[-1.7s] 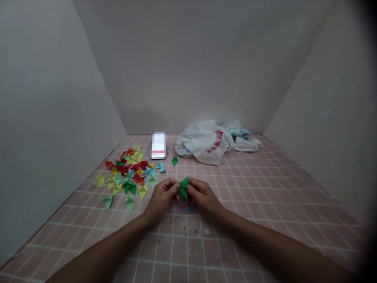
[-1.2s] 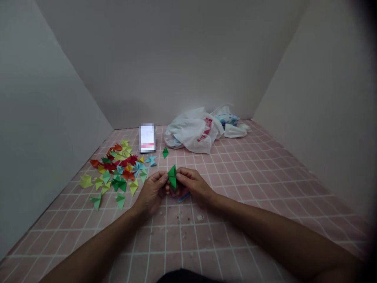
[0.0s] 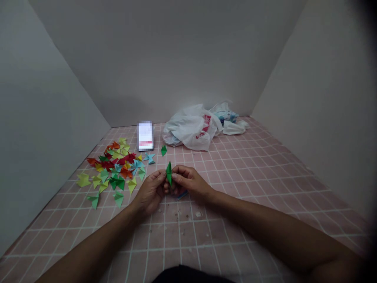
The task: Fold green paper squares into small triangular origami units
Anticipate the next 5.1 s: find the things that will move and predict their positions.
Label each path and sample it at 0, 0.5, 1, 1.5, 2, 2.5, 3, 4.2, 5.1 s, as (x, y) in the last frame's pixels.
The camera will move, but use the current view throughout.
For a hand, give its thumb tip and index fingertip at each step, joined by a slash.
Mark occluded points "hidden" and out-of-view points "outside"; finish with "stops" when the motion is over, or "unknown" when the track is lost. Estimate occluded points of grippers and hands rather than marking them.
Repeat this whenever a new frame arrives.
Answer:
left hand: (170, 172)/(169, 178) (169, 172)/(170, 179) (170, 172)/(169, 179) (170, 172)/(169, 178) (169, 172)/(168, 178) (169, 172)/(167, 178) (169, 172)/(169, 179) (176, 184)/(175, 177) (174, 187)/(173, 179)
right hand: (170, 175)/(171, 179) (170, 175)/(171, 179) (170, 175)/(172, 180) (169, 178)/(171, 179) (169, 178)/(172, 179) (169, 178)/(171, 180) (169, 177)/(171, 180) (178, 180)/(176, 184) (176, 184)/(171, 185)

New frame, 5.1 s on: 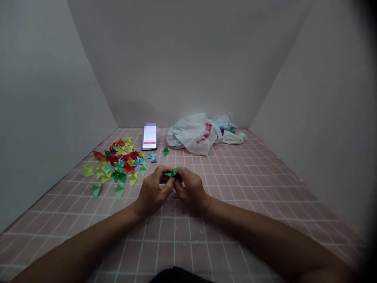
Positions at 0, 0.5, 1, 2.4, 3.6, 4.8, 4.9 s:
left hand: (175, 181)/(174, 173) (172, 182)/(171, 179) (171, 181)/(171, 182) (174, 171)/(174, 173) (173, 170)/(171, 171) (174, 173)/(171, 175) (175, 173)/(172, 175)
right hand: (177, 178)/(172, 178) (177, 179)/(175, 177) (178, 176)/(176, 176) (181, 174)/(175, 166) stops

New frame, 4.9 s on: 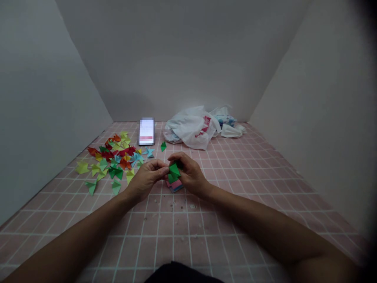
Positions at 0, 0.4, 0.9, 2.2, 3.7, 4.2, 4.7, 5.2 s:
green folded origami paper: (174, 171) (171, 168) (172, 170) (168, 161) stops
left hand: (172, 168)/(169, 171) (169, 165)/(166, 166) (170, 165)/(167, 172) (167, 166)/(163, 165) (167, 167)/(165, 167) stops

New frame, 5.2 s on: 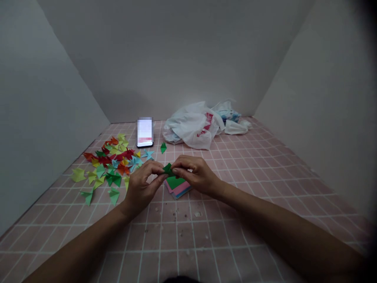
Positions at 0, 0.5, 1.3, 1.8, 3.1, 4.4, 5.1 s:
green folded origami paper: (168, 169) (169, 170) (170, 172) (170, 177) (170, 179) stops

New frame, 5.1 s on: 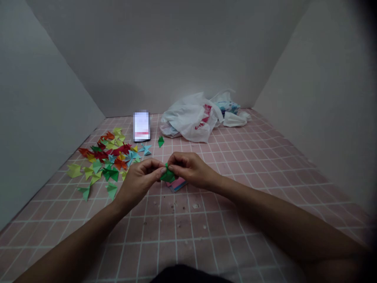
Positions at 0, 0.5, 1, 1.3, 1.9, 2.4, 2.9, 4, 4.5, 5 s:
green folded origami paper: (168, 174) (167, 174) (168, 174) (167, 174) (167, 174) (167, 174) (161, 169) (169, 168) (170, 162) (169, 162)
left hand: (166, 169)/(166, 170) (166, 169)/(167, 170) (166, 168)/(167, 171) (164, 166)/(167, 171) (166, 168)/(165, 175) (165, 169)/(163, 174) (159, 162)/(158, 167) (160, 161)/(163, 157) (169, 169)/(167, 172) (168, 168)/(169, 168)
right hand: (169, 168)/(170, 171) (170, 167)/(171, 171) (169, 169)/(170, 172) (169, 168)/(171, 171) (169, 171)/(170, 173) (167, 168)/(170, 169) (164, 171)/(166, 177) (169, 168)/(173, 169) (171, 162)/(176, 163) (170, 162)/(174, 163)

